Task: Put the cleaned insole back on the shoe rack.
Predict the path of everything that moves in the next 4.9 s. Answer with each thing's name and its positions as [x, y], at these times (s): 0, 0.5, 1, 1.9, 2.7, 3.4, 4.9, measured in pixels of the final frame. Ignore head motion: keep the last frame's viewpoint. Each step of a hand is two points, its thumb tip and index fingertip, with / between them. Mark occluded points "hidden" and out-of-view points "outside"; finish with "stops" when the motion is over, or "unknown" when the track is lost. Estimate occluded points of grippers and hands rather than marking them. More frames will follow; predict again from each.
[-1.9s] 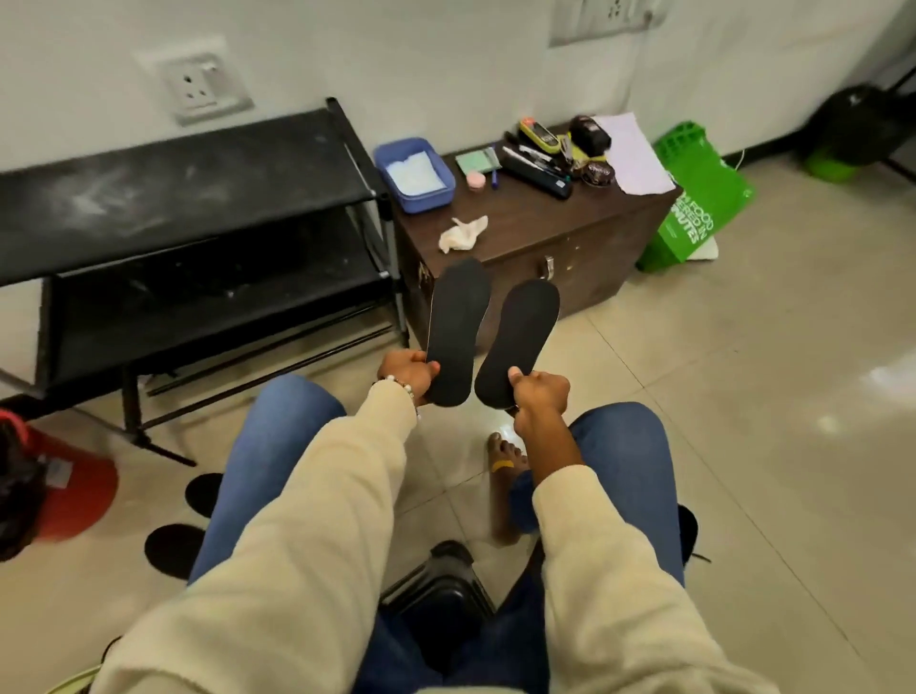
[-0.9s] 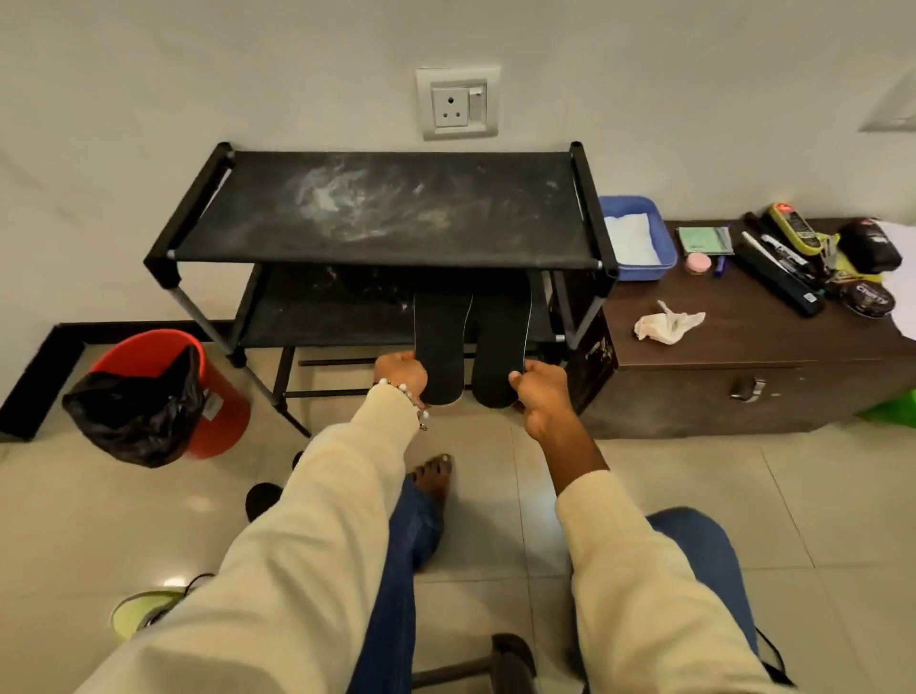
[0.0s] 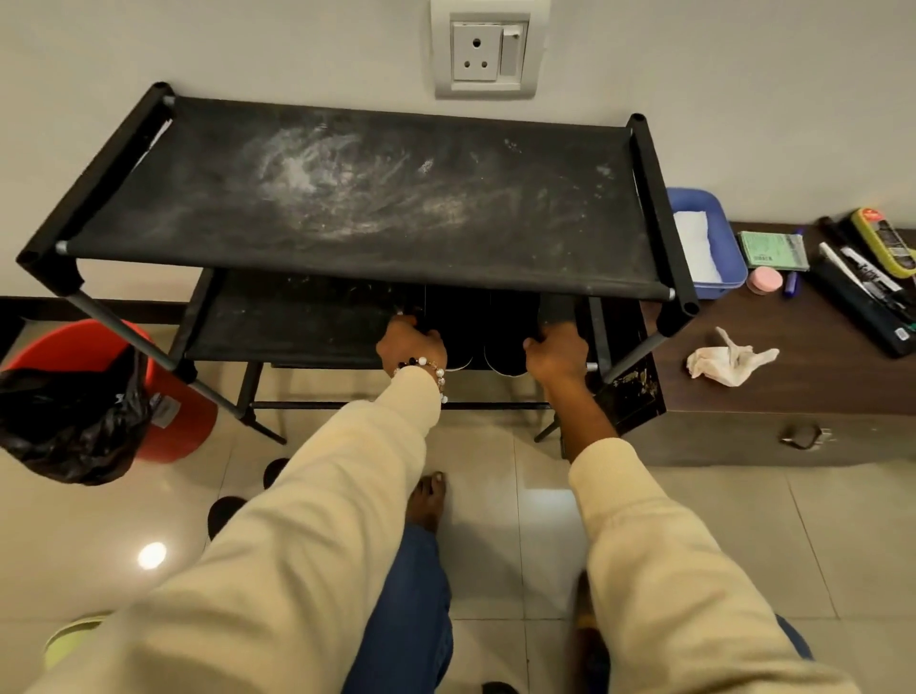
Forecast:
black insole: [226, 517] [226, 517] [226, 517] [256, 553] [161, 516] [278, 339] [296, 314]
black insole: [275, 471] [275, 471] [275, 471] [307, 515] [267, 495] [352, 346] [368, 319]
left hand: [425, 332]/[412, 322] [336, 380]/[344, 371] [210, 527]/[217, 529] [273, 568]/[250, 589] [132, 563]/[143, 545] [243, 340]/[243, 326] [546, 369]/[570, 365]
right hand: [526, 341]/[532, 344] [409, 365]/[394, 371] [270, 509]/[277, 509] [317, 542]/[340, 523] [279, 525]/[295, 505] [359, 363]/[371, 343] [637, 377]/[628, 381]

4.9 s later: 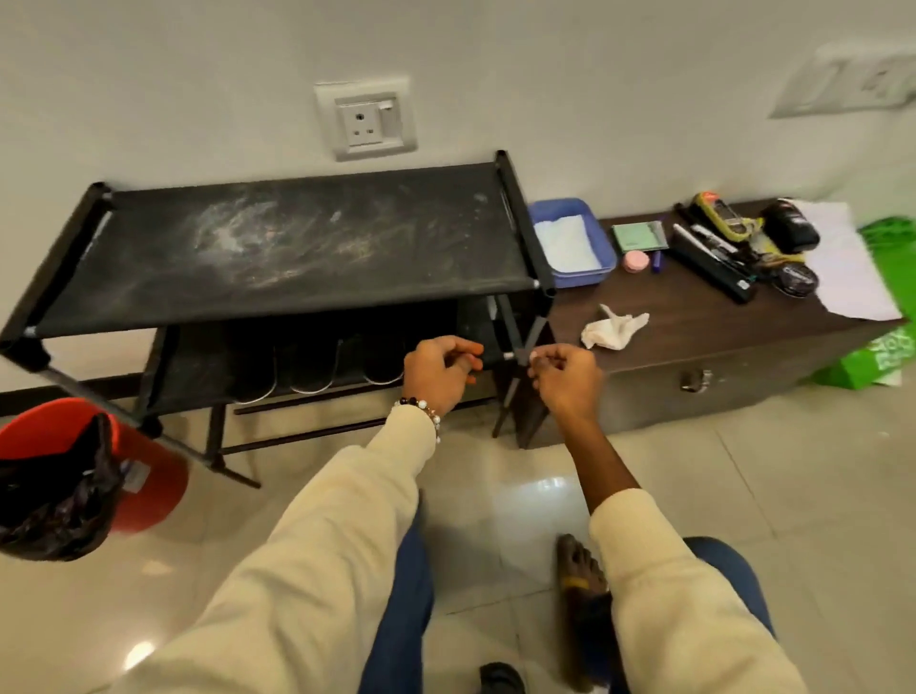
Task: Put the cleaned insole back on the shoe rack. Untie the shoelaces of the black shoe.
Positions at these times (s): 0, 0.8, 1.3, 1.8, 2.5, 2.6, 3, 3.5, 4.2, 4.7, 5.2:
crumpled white tissue: [614, 331] [587, 355] [234, 453] [13, 481] hidden hidden hidden hidden hidden hidden hidden
black lace-up shoe: hidden hidden hidden hidden hidden hidden hidden [696, 692] [696, 692] outside [801, 611]
left hand: [460, 360]/[478, 353] [547, 376]/[543, 363] [208, 464]/[205, 455] outside [23, 487]/[38, 476] [61, 458]/[72, 446] [385, 385]/[398, 380] outside outside outside [814, 616]/[803, 626]
right hand: [535, 354]/[528, 358] [587, 356]/[615, 339] [215, 474]/[218, 456] [8, 480]/[6, 481] [101, 448]/[75, 461] [130, 434]/[106, 441] [463, 411]/[442, 407] outside outside outside [856, 673]/outside

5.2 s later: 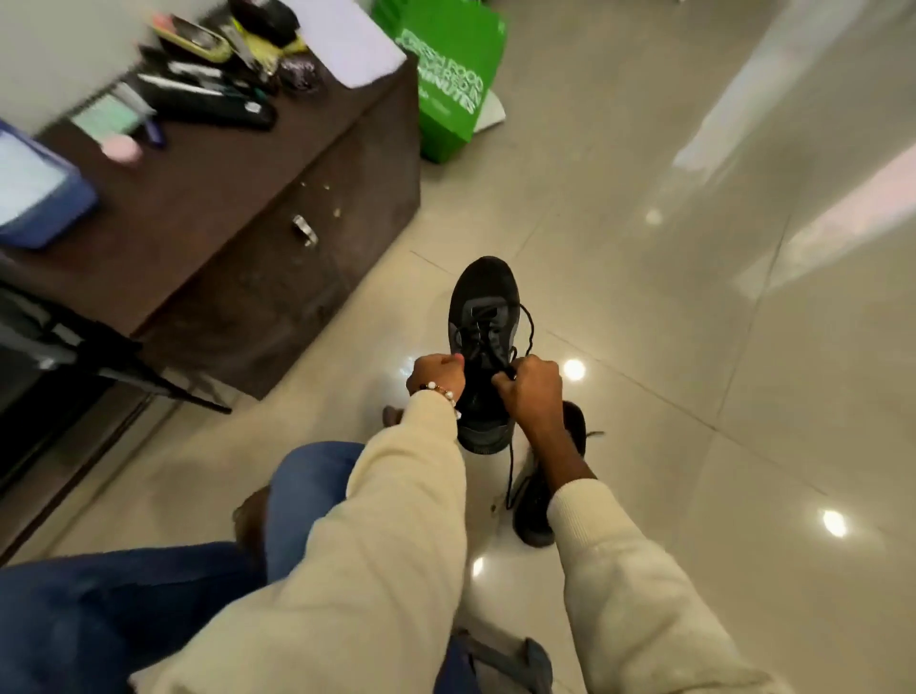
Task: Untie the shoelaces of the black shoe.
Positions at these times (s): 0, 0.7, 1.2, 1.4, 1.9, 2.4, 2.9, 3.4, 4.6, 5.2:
black lace-up shoe: [484, 351] [211, 260] [198, 266] [208, 265] [202, 267] [200, 268] [201, 267] [199, 269] [191, 268] [187, 269]
left hand: [458, 360]/[462, 371] [108, 236]/[100, 227] [93, 203]/[113, 213] [116, 212]/[123, 211] [100, 219]/[111, 212] [91, 215]/[105, 208] [82, 218]/[92, 213] [76, 217]/[93, 216] [95, 239]/[101, 216] [92, 225]/[100, 210]
right hand: [497, 375]/[511, 384] [179, 249]/[218, 251] [134, 230]/[203, 251] [169, 181]/[159, 182] [157, 213]/[140, 207] [157, 204]/[146, 205] [161, 201]/[149, 202] [157, 200]/[149, 205] [161, 216]/[137, 215] [149, 210]/[143, 213]

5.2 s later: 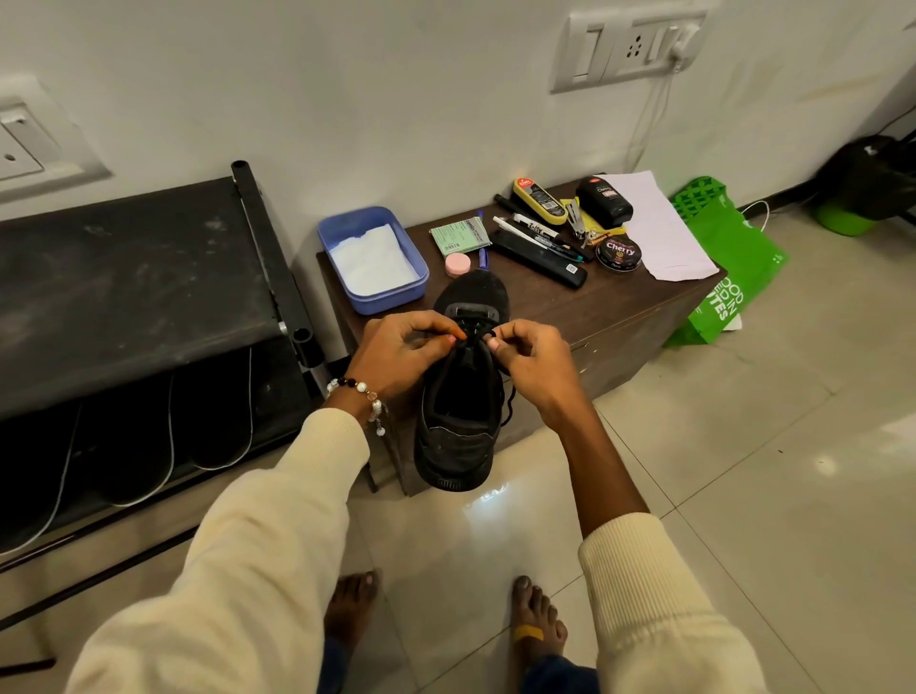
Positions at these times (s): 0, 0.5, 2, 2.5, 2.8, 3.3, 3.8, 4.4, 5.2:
black lace-up shoe: [461, 381] [461, 380] [460, 380] [465, 379] [470, 376] [462, 376] [455, 358] [453, 355] [447, 350]
left hand: [449, 337]/[465, 329] [440, 329]/[453, 328] [451, 319]/[440, 325] [420, 321]/[431, 335] [403, 324]/[420, 331] [386, 309]/[402, 323] [382, 300]/[408, 300] [405, 302]/[420, 302] [429, 26]/[451, 32]
right hand: [490, 339]/[484, 339] [492, 344]/[484, 342] [486, 353]/[483, 357] [501, 333]/[503, 354] [524, 323]/[522, 338] [480, 328]/[490, 353] [501, 319]/[497, 329] [496, 325]/[495, 330] [541, 106]/[538, 110]

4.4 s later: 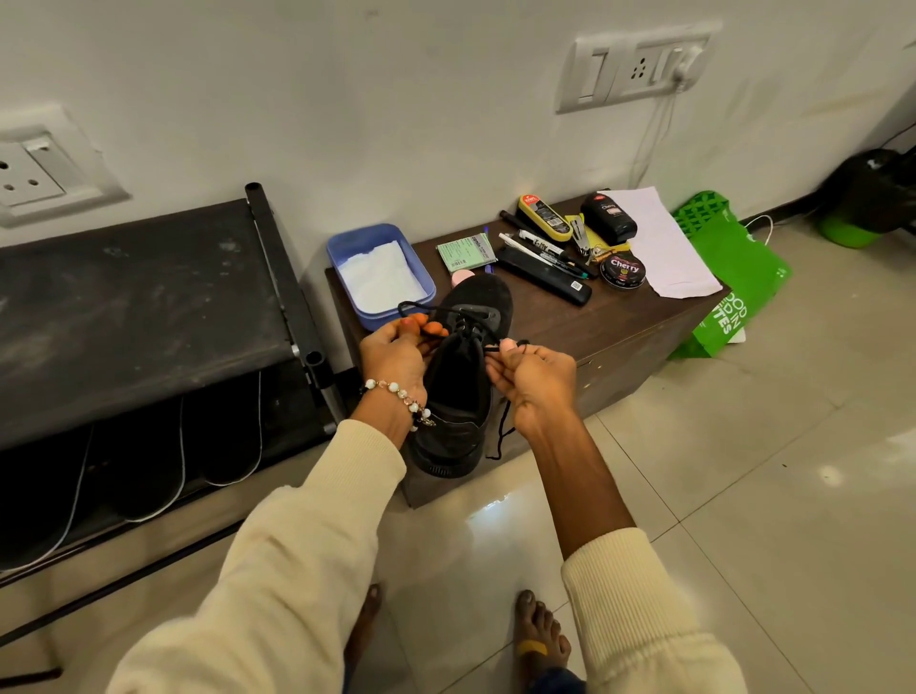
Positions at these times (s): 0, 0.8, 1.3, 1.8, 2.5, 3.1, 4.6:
black lace-up shoe: [459, 375] [456, 377] [454, 401] [457, 402] [461, 394] [454, 384] [440, 382]
left hand: [413, 322]/[428, 322] [442, 68]/[463, 72] outside outside outside outside [453, 232]/[464, 228]
right hand: [502, 345]/[501, 351] [550, 144]/[546, 148] outside outside outside [454, 136]/[455, 127] [455, 294]/[441, 302]

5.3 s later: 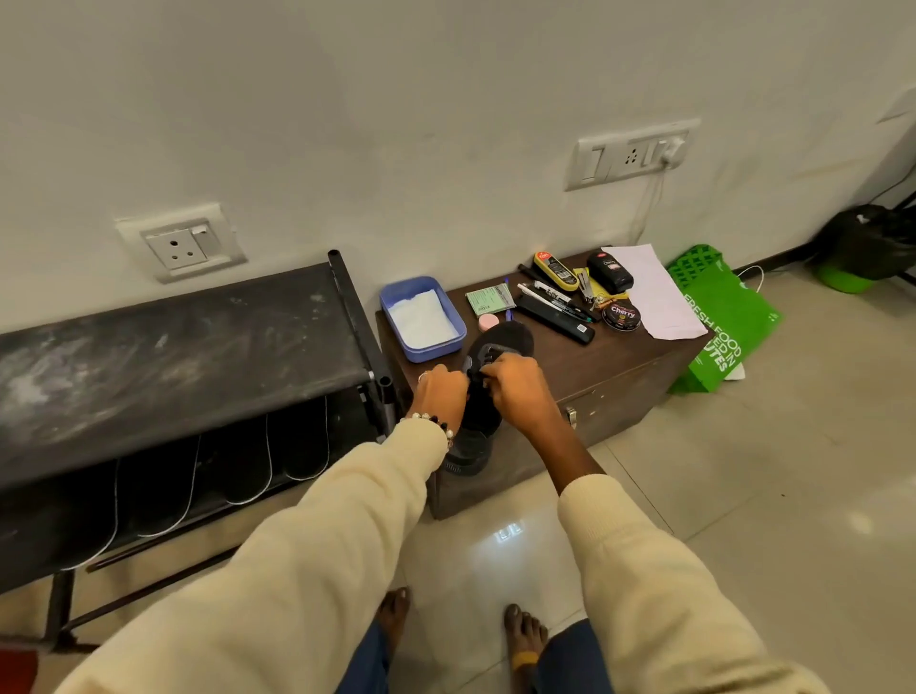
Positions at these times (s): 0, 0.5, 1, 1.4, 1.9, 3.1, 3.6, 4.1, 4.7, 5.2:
black lace-up shoe: [481, 398] [481, 397] [476, 403] [478, 398] [483, 391] [656, 662] [642, 679] outside stops
black lace-up shoe: hidden hidden hidden hidden hidden outside outside outside [789, 660] [631, 438]
left hand: [457, 383]/[457, 385] [470, 396]/[459, 372] [459, 404]/[450, 394] [461, 402]/[451, 402] [463, 399]/[452, 398] outside/[639, 693] unknown
right hand: [489, 376]/[481, 368] [478, 403]/[473, 387] [481, 385]/[488, 389] [482, 396]/[486, 404] [478, 409]/[501, 411] outside outside outside outside [610, 554]/[623, 531]

